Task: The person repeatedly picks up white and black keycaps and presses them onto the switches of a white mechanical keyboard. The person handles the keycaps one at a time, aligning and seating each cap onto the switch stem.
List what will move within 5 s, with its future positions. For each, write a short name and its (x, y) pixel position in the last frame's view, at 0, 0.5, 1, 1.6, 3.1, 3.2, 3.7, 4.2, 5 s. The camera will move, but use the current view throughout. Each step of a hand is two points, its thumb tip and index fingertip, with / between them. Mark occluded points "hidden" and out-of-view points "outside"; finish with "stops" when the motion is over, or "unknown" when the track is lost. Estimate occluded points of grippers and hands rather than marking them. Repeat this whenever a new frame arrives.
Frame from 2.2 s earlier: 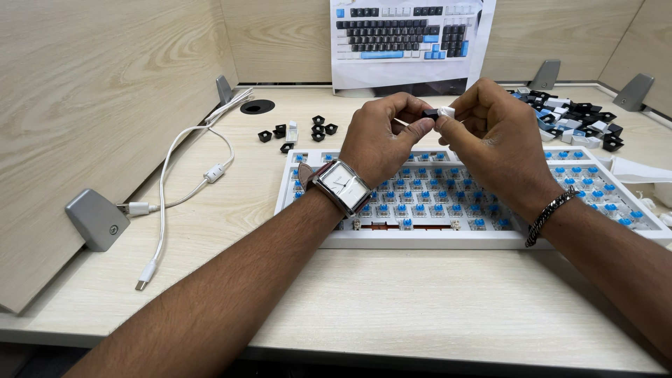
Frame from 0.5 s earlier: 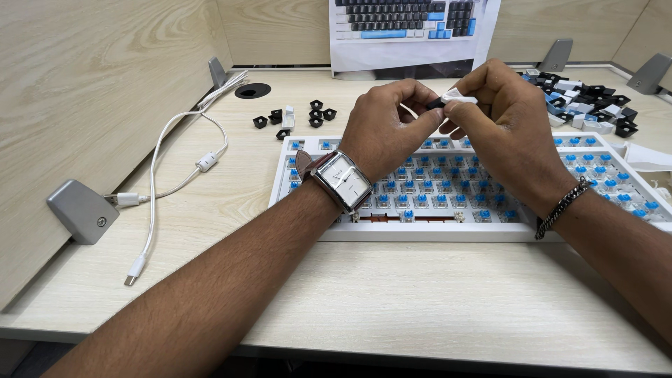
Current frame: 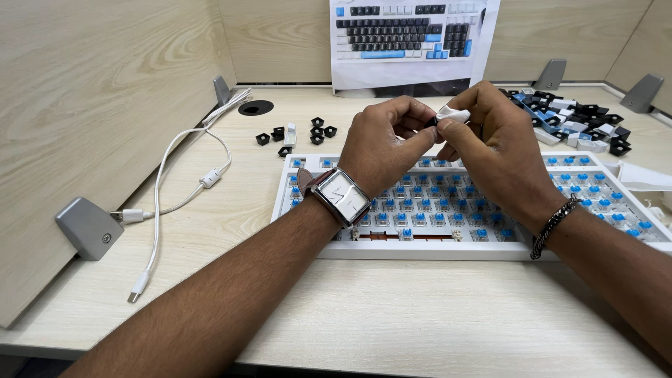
small folded white wipe: (452, 114) (449, 119) (443, 114) (438, 121) stops
right hand: (448, 121)/(449, 117) (442, 127)/(450, 120) (442, 122)/(445, 119) (447, 125)/(446, 123) (440, 138)/(446, 132) (443, 135)/(448, 132) (442, 133)/(447, 128) stops

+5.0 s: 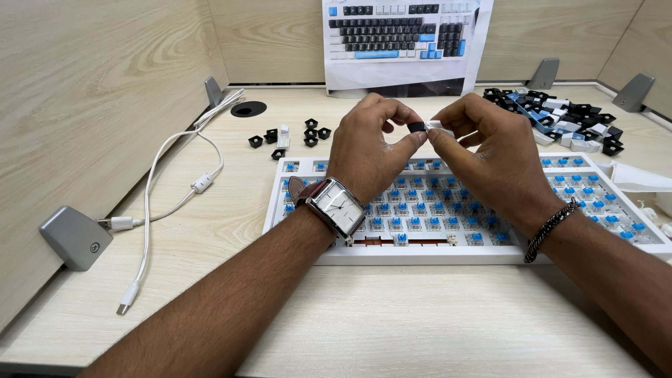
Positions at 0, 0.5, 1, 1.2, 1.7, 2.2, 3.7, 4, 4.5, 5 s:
black keycap: (417, 127) (419, 128) (419, 132) (418, 131) (421, 130) (422, 127) hidden hidden (326, 152) (326, 152)
small folded white wipe: (436, 126) (437, 127) (438, 127) (436, 130) (436, 129) (441, 123) (497, 137) (496, 140) (425, 131) (434, 124)
left hand: (422, 136)/(413, 129) (422, 137)/(415, 128) (422, 144)/(416, 134) (422, 141)/(415, 132) (424, 140)/(415, 134) (419, 135)/(414, 128) (327, 116)/(319, 109) (380, 125)/(374, 128) (421, 155)/(426, 130) (431, 151)/(432, 128)
right hand: (435, 132)/(439, 128) (436, 135)/(443, 129) (436, 133)/(443, 130) (433, 137)/(443, 131) (434, 140)/(446, 134) (440, 130)/(451, 126) (499, 145)/(510, 141) (498, 147)/(509, 145) (427, 141)/(436, 137) (435, 134)/(442, 130)

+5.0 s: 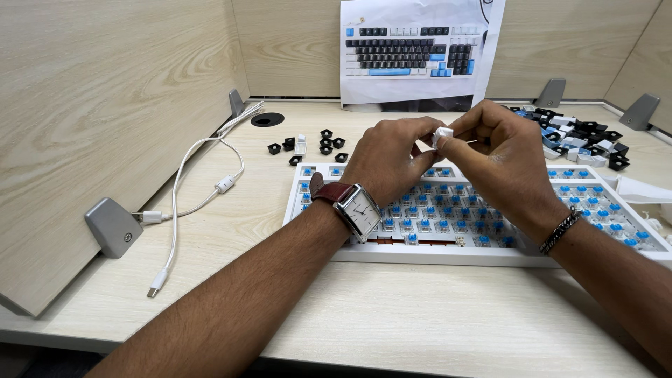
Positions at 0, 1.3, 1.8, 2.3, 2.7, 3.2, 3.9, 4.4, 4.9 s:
left hand: (442, 157)/(442, 137) (438, 149)/(437, 134) (438, 146)/(441, 132) (441, 146)/(433, 136) (439, 142)/(429, 136) (436, 143)/(431, 134) (441, 150)/(431, 142) (441, 149)/(432, 141) (437, 155)/(432, 147)

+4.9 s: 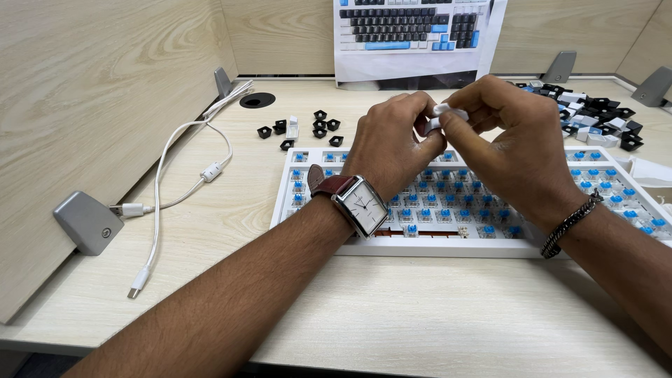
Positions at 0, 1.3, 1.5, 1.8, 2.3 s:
small folded white wipe: (448, 110) (457, 104) (458, 109) (460, 100) (455, 109)
left hand: (439, 135)/(433, 127) (441, 129)/(437, 117) stops
right hand: (445, 118)/(451, 115) (454, 112)/(460, 107) (454, 116)/(461, 112) (458, 111)/(469, 107) (455, 114)/(462, 111)

